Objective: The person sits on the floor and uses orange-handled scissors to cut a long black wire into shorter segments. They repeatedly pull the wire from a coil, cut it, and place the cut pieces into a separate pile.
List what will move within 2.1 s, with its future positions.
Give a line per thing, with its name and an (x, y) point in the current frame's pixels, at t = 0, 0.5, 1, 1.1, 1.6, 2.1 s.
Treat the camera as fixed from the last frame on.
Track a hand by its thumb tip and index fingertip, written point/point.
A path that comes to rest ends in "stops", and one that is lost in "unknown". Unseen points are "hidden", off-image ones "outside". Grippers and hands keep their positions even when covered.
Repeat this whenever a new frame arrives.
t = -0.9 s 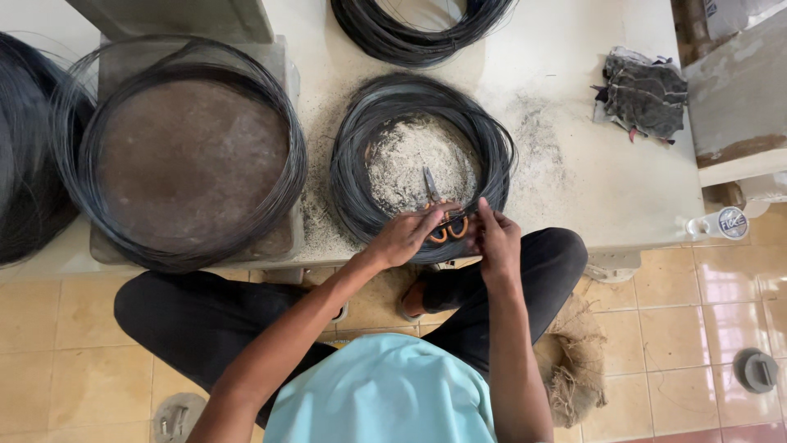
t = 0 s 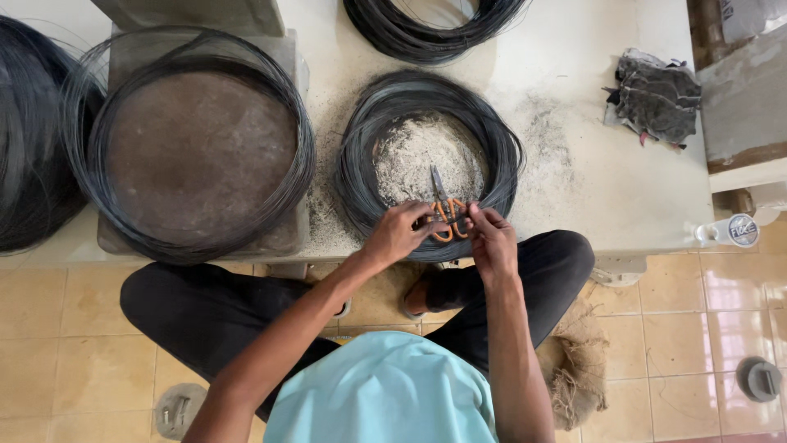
left hand: (442, 229)/(434, 220) (433, 231)/(432, 226) (436, 227)/(449, 211) (435, 227)/(448, 215) (433, 236)/(434, 233) (436, 248)/(435, 238)
right hand: (472, 206)/(471, 211) (484, 199)/(477, 198) (416, 250)/(418, 239) (423, 255)/(425, 251) (438, 228)/(431, 241) (428, 218)/(430, 210)

